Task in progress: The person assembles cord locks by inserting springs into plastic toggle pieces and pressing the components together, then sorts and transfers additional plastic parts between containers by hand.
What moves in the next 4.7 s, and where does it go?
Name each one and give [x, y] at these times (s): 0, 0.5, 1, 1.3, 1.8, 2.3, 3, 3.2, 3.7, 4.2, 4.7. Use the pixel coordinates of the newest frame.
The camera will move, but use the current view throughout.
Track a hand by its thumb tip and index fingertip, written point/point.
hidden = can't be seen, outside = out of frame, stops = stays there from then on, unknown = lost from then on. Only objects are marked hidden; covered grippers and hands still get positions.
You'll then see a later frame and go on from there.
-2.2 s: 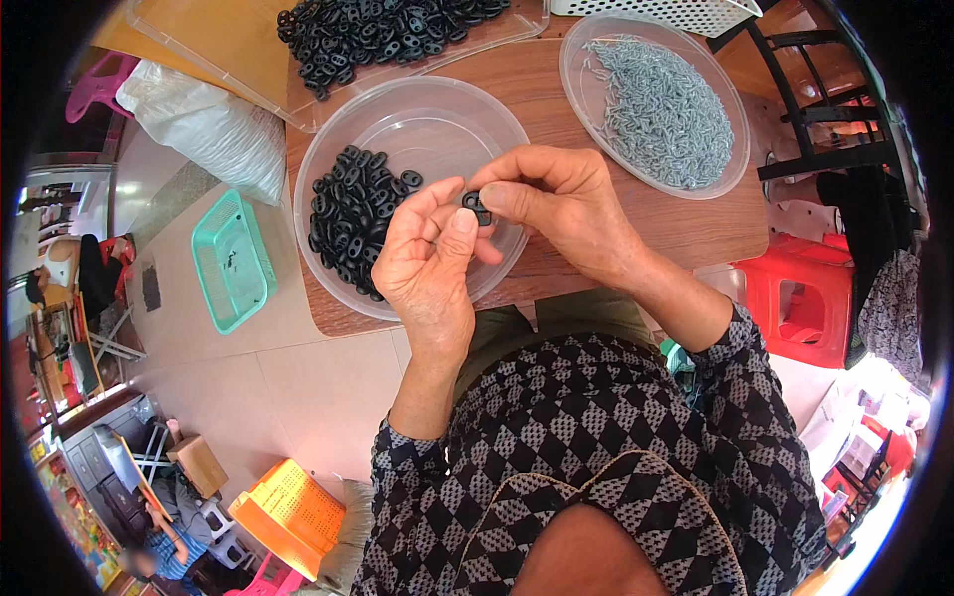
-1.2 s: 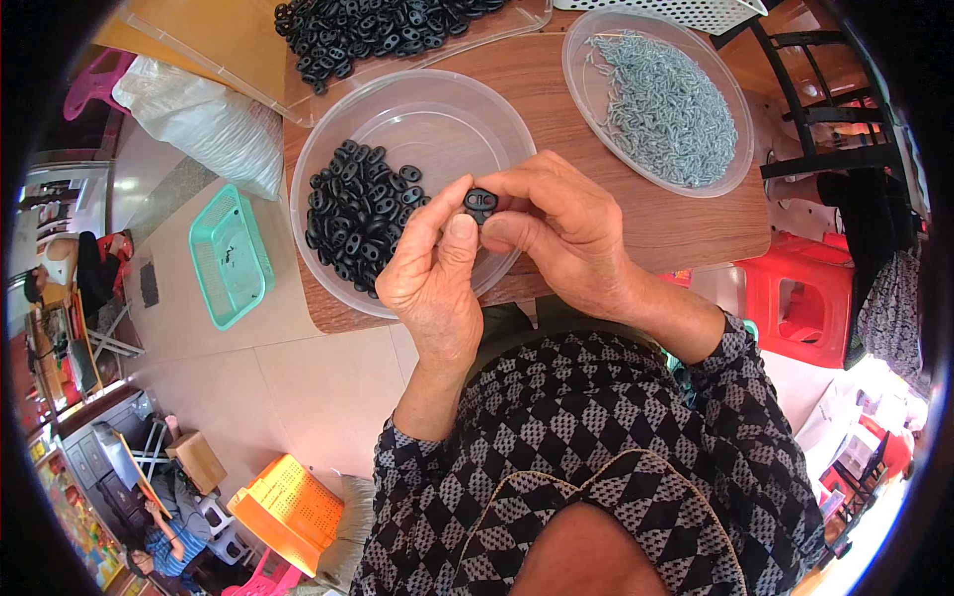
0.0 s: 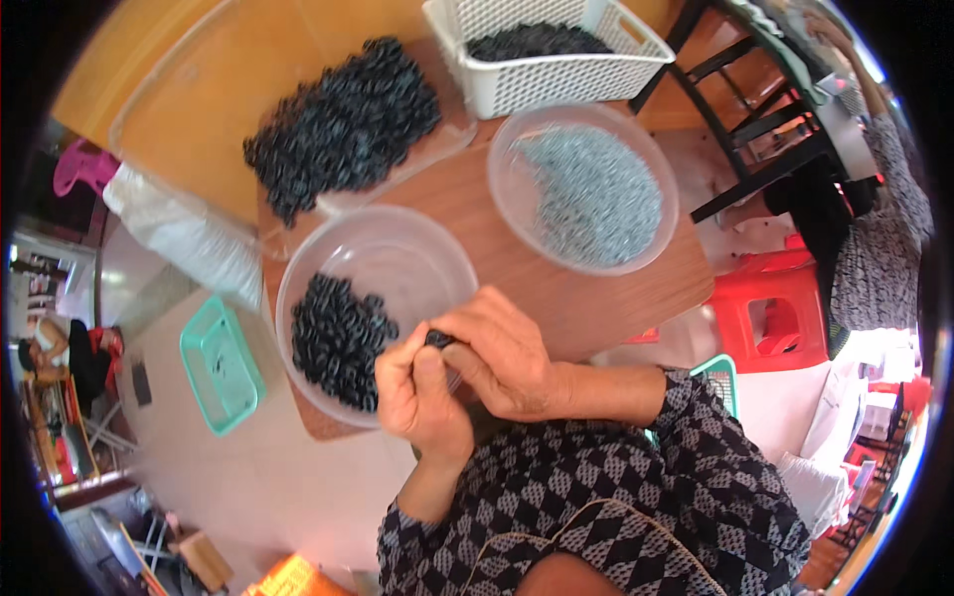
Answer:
handful of black plastic toggle pieces: hidden hidden hidden hidden hidden hidden [383, 179] [383, 179] [383, 179] [406, 188] [409, 192]
left hand: [423, 351]/[422, 335] [358, 300]/[356, 287] [306, 186]/[311, 174] [311, 194]/[328, 174] [304, 207]/[310, 181] [284, 203]/[289, 186] [334, 196]/[330, 179] [342, 203]/[325, 185] [352, 205]/[344, 176] [379, 188]/[391, 178] [391, 190]/[407, 183]
right hand: [453, 350]/[449, 328] [555, 68]/[551, 55] [569, 61]/[566, 48] [428, 150]/[408, 145] [399, 169]/[382, 163] [393, 170]/[371, 169] [411, 155]/[400, 145] [425, 164]/[419, 149] [435, 165]/[434, 163] [438, 187]/[434, 164] [418, 219]/[427, 173]

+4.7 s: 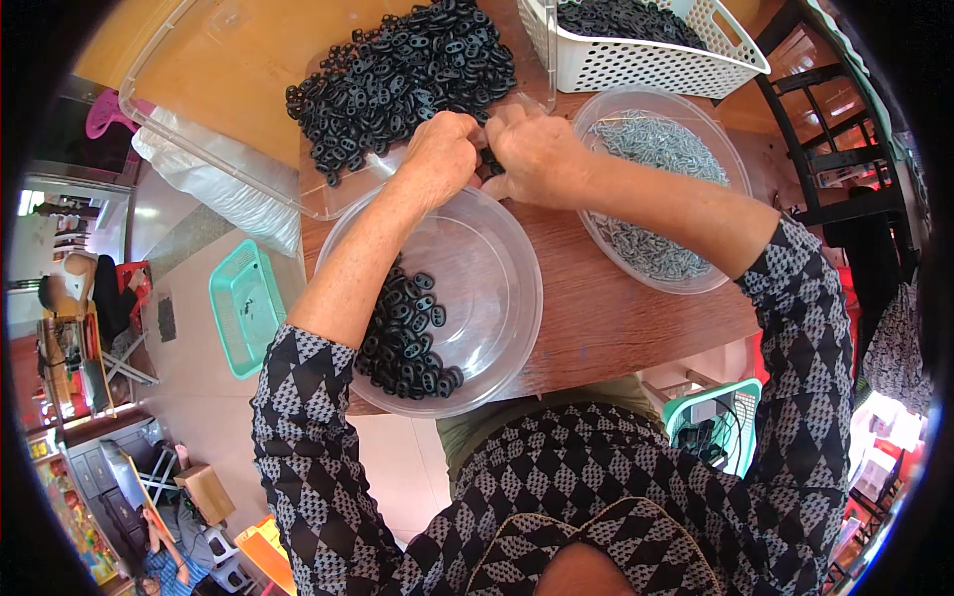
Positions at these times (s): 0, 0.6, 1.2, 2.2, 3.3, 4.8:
handful of black plastic toggle pieces: [487, 161] [460, 157] hidden hidden [458, 286] [458, 286]
left hand: [464, 155]/[481, 150] [433, 171]/[448, 158] [415, 181]/[415, 157] [339, 268]/[330, 245] [315, 288]/[305, 271] [366, 224]/[367, 209]
right hand: [490, 190]/[503, 142] [478, 180]/[486, 156] [463, 166]/[474, 146] [479, 153]/[487, 145] [422, 199]/[442, 186] [473, 206]/[474, 197]

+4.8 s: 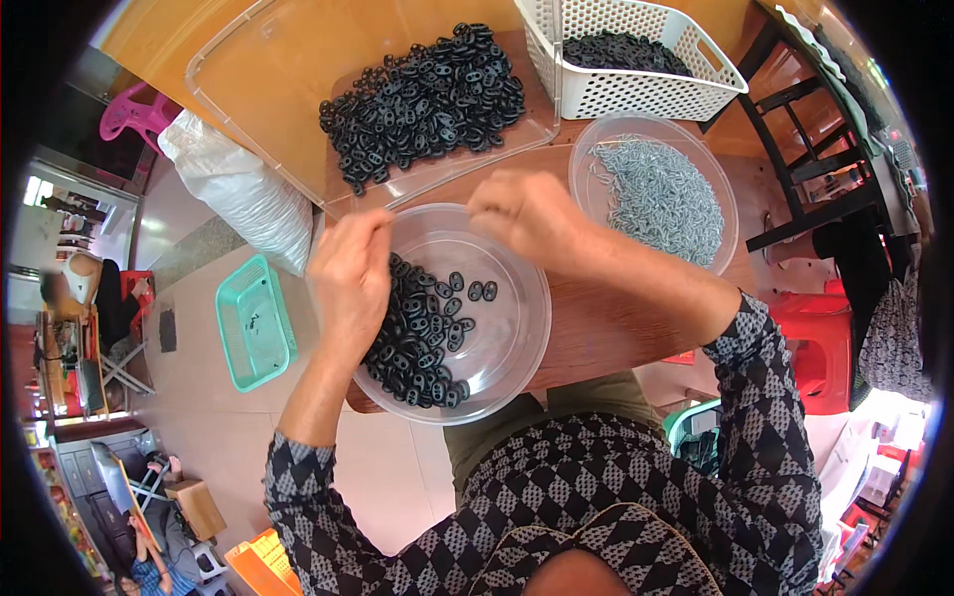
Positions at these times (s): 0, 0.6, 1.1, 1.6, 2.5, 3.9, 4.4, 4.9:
black oval cord lock base half: hidden hidden hidden hidden hidden [488, 312] [506, 288] [482, 295]
left hand: [382, 234]/[384, 221] [466, 158]/[470, 151] [458, 167]/[461, 160] [459, 166]/[460, 157] [420, 161]/[427, 145] [484, 308]/[488, 309] [501, 286]/[503, 286] [481, 303]/[475, 293]
right hand: [479, 221]/[479, 213] [518, 172]/[524, 172] [557, 170]/[561, 171] [599, 179]/[603, 179] [612, 169]/[614, 168] [586, 174]/[597, 173] [551, 253]/[548, 252] [497, 295]/[500, 294]

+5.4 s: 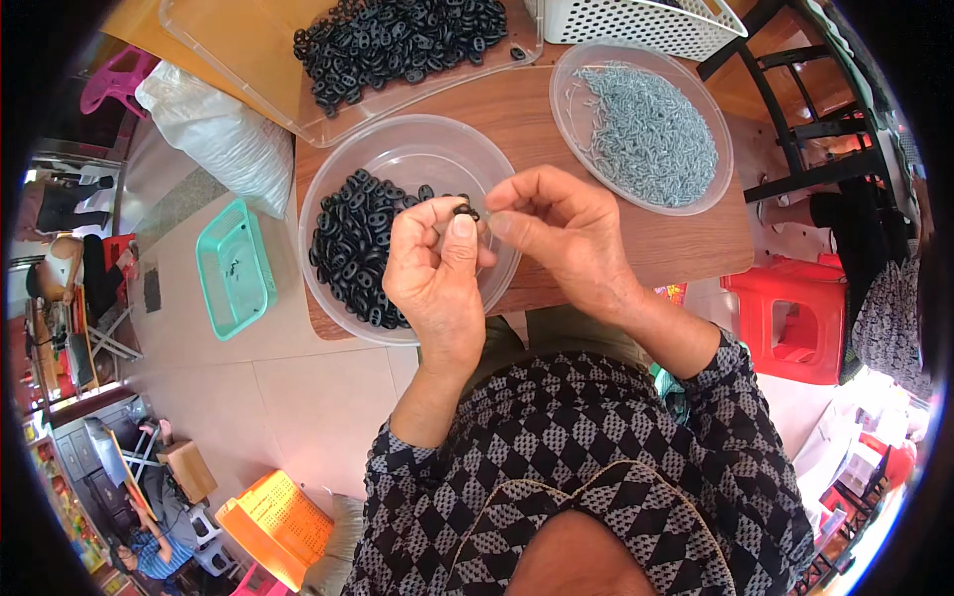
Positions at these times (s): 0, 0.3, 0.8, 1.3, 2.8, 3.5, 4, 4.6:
black oval cord lock base half: [465, 213] [474, 220] [481, 228] [489, 233] [457, 220] [454, 219] [459, 208] [445, 206]
small metal spring: [483, 218] [488, 223] [492, 225] [494, 229] [462, 218] [461, 216] [466, 202] [450, 199]
black oval cord lock top half: [517, 54] [517, 54] [517, 54] [517, 54] hidden [489, 130] [491, 200] [482, 218]
left hand: [465, 218]/[459, 206] [470, 225]/[468, 210] [479, 235]/[480, 219] [487, 239]/[484, 225] [454, 228]/[458, 210] [451, 226]/[453, 211] [456, 209]/[456, 197] [440, 208]/[438, 197]
right hand: [498, 225]/[493, 203] [502, 227]/[492, 213] [505, 234]/[496, 213] [504, 235]/[498, 213] [526, 55]/[526, 53] [497, 140]/[490, 133] [504, 215]/[492, 197] [494, 234]/[491, 211]

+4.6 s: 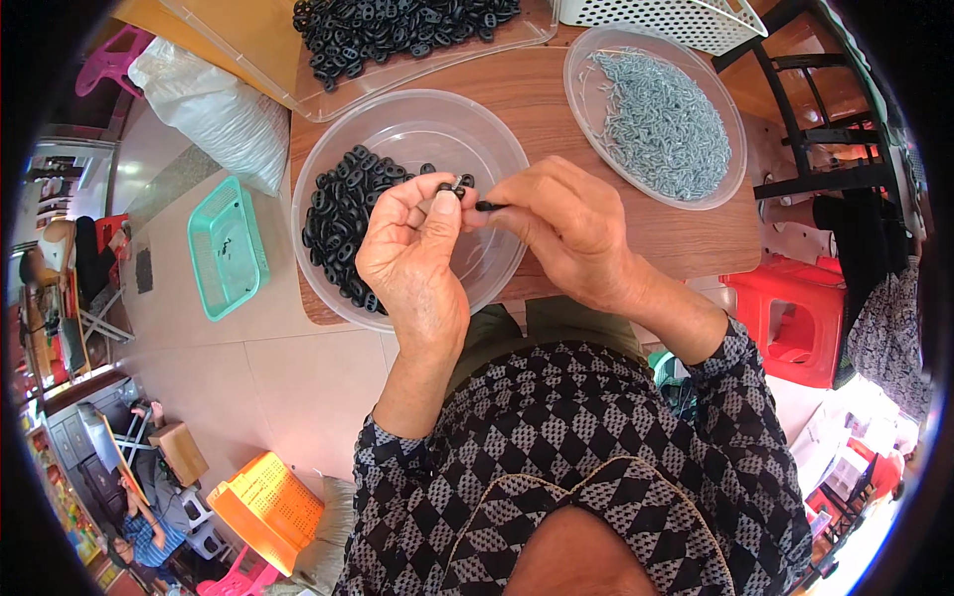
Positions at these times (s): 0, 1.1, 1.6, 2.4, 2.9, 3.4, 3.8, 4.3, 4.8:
black oval cord lock base half: [450, 191] [482, 219] [491, 223] [495, 223] [508, 230] stops
small metal spring: [456, 183] [488, 215] [500, 218] hidden hidden hidden hidden hidden hidden
black oval cord lock top half: [489, 206] [505, 202] [509, 200] [503, 211] [510, 213] [513, 210] [515, 215] stops
left hand: [445, 193]/[443, 181] [475, 225]/[471, 202] [488, 228]/[482, 208] [495, 229]/[483, 203] [503, 232]/[498, 193] [495, 223]/[486, 186] [492, 231]/[487, 195] [499, 233]/[493, 195] [501, 231]/[495, 197]
right hand: [501, 222]/[499, 198] [520, 203]/[506, 190] [525, 199]/[514, 187] [521, 213]/[509, 201] [527, 216]/[515, 207] [517, 246]/[522, 205] [517, 248]/[523, 210] stops

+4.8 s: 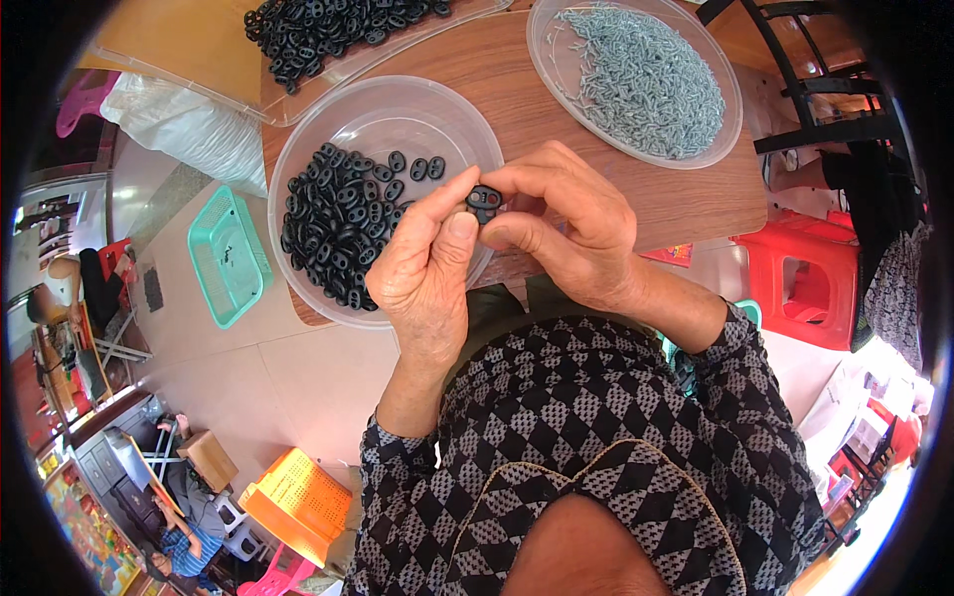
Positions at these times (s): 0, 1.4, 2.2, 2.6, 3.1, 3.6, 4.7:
black oval cord lock base half: [481, 213] [510, 202] hidden hidden hidden hidden hidden
black oval cord lock top half: [483, 197] [515, 193] hidden hidden hidden hidden hidden
left hand: [470, 216]/[461, 180] [489, 218]/[492, 182] [138, 142]/[309, 11] [93, 214]/[215, 69] [333, 132]/[348, 128] [367, 80]/[352, 70] [371, 78]/[364, 73]
right hand: [495, 233]/[496, 189] [523, 217]/[535, 179] outside outside outside [529, 4]/outside [491, 46]/[483, 38]

